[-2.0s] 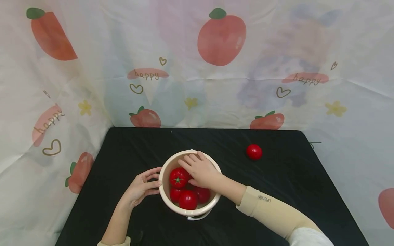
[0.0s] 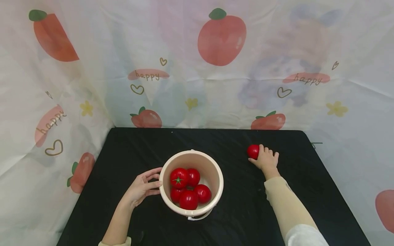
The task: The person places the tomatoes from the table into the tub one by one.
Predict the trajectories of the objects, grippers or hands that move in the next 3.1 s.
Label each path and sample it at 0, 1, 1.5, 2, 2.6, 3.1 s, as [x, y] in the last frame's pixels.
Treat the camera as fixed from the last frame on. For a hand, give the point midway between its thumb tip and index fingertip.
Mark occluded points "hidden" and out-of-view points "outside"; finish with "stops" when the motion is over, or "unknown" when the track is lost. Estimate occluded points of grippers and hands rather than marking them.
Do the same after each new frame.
red tomato: [254, 152] [241, 136] [211, 150] [196, 176] [198, 182] [199, 184]
right hand: [262, 154] [248, 137] [219, 151] [204, 175] [206, 183] [207, 185]

